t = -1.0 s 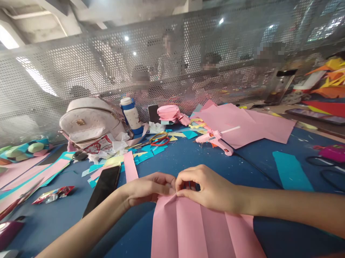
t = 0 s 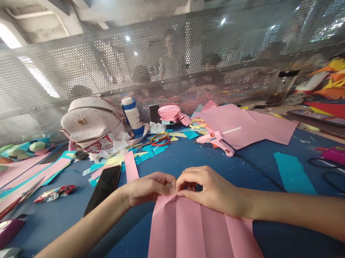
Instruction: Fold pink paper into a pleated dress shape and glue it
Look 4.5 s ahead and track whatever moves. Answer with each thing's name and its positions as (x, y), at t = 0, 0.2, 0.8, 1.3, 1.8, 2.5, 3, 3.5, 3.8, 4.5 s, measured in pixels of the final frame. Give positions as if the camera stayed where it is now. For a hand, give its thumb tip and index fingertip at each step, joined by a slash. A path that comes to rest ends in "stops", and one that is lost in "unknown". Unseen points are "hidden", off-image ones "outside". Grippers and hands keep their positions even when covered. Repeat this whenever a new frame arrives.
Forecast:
creased pink paper sheet: (201, 229) (201, 230) (201, 217) (201, 215) (202, 221) (206, 228) (204, 226) (202, 225) (202, 216) (204, 215)
left hand: (178, 194)/(176, 195) (179, 193)/(178, 196) (178, 184)/(177, 194) (179, 179)/(173, 194) (178, 175)/(174, 182) (188, 187)/(181, 196) (185, 187)/(181, 195) (185, 182)/(179, 191) (181, 181)/(184, 186) (181, 178)/(181, 194)
right hand: (180, 193)/(176, 193) (181, 193)/(177, 194) (180, 176)/(181, 178) (181, 175)/(178, 175) (181, 180)/(181, 181) (182, 190)/(181, 191) (181, 190)/(182, 190) (182, 186)/(180, 189) (181, 176)/(182, 180) (183, 175)/(183, 177)

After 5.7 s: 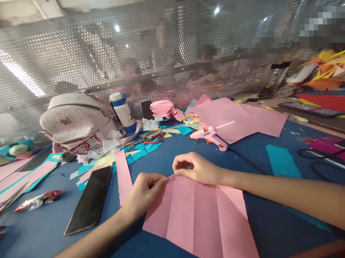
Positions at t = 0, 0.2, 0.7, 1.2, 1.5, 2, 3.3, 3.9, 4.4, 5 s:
creased pink paper sheet: (194, 211) (191, 205) (191, 215) (174, 192) (188, 222) (169, 213) (167, 209) (166, 211) (167, 212) (167, 216)
left hand: (168, 177)/(165, 195) (164, 173)/(163, 186) (169, 177)/(162, 183) (160, 165)/(152, 170) (168, 200)/(171, 197) (164, 172)/(173, 172) (162, 166)/(166, 168) (162, 168)/(161, 162) (159, 167)/(159, 161) (161, 170)/(153, 169)
right hand: (175, 173)/(177, 174) (176, 168)/(177, 170) (170, 177)/(172, 177) (185, 159)/(183, 157) (185, 167)/(184, 168) (166, 158)/(156, 154) (165, 162)/(161, 157) (165, 169)/(160, 160) (164, 166)/(160, 161) (163, 169)/(157, 167)

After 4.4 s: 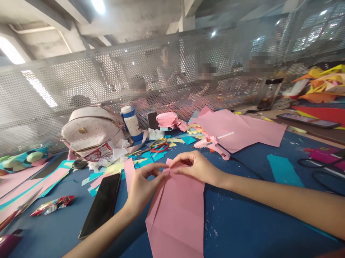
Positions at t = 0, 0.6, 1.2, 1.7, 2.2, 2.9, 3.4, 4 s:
creased pink paper sheet: (176, 214) (177, 216) (175, 216) (175, 213) (176, 214) (179, 216) (186, 217) (185, 219)
left hand: (168, 173)/(168, 168) (171, 175)/(164, 174) (170, 176)/(172, 174) (168, 174)/(169, 171) (168, 173)/(171, 171) (168, 176)/(170, 180) (173, 179)/(172, 177) (172, 177)/(167, 187)
right hand: (173, 172)/(169, 168) (172, 175)/(166, 172) (172, 177)/(170, 176) (176, 170)/(170, 164) (178, 170)/(172, 172) (179, 170)/(179, 175) (174, 171)/(174, 175) (175, 173)/(177, 176)

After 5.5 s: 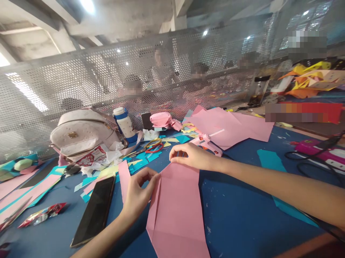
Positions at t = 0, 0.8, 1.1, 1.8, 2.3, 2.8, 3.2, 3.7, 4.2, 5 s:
creased pink paper sheet: (177, 210) (179, 216) (181, 213) (174, 210) (170, 191) (160, 163) (158, 172) (162, 181) (163, 187) (163, 198)
left hand: (159, 173)/(159, 181) (165, 175)/(159, 195) (163, 172)/(166, 170) (165, 175)/(165, 178) (166, 180)/(165, 181) (137, 155)/(133, 158) (137, 155)/(139, 149) (137, 155)/(140, 158) (141, 157)/(143, 163) (144, 158)/(144, 168)
right hand: (172, 160)/(173, 162) (169, 167)/(170, 170) (169, 165)/(163, 159) (170, 167)/(171, 170) (173, 146)/(176, 152) (181, 133)/(185, 137) (173, 155)/(168, 144) (174, 151)/(171, 152) (172, 165)/(173, 164) (170, 162)/(185, 165)

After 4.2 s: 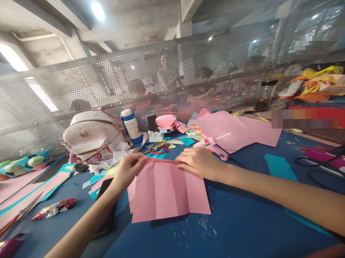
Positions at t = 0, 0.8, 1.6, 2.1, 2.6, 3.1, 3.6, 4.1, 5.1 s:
creased pink paper sheet: (169, 188) (170, 198) (169, 168) (165, 175) (159, 191) (162, 181) (162, 179) (162, 183) (155, 165)
left hand: (149, 158)/(150, 164) (152, 158)/(151, 168) (136, 154)/(148, 149) (140, 155)/(148, 146) (138, 155)/(149, 156) (134, 150)/(151, 154) (139, 150)/(153, 152) (138, 155)/(148, 156) (152, 164)/(161, 156)
right hand: (178, 167)/(179, 165) (178, 163)/(191, 167) (179, 148)/(176, 152) (176, 153)/(176, 158) (172, 169)/(179, 175) (174, 160)/(172, 166) (175, 159)/(173, 165) (174, 161)/(172, 168) (145, 185)/(145, 146)

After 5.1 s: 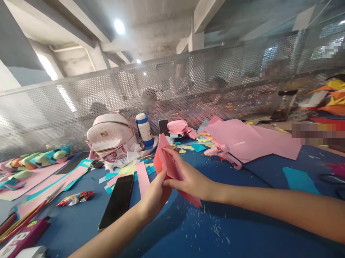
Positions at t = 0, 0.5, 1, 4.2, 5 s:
creased pink paper sheet: (171, 166) (189, 163) (191, 197) (179, 206) (185, 201)
left hand: (169, 166)/(177, 159) (161, 158)/(166, 155) (148, 167)/(147, 181) (163, 174)/(169, 155) (162, 166)/(174, 148)
right hand: (163, 183)/(163, 148) (206, 143)/(214, 152) (232, 175)/(240, 185) unknown

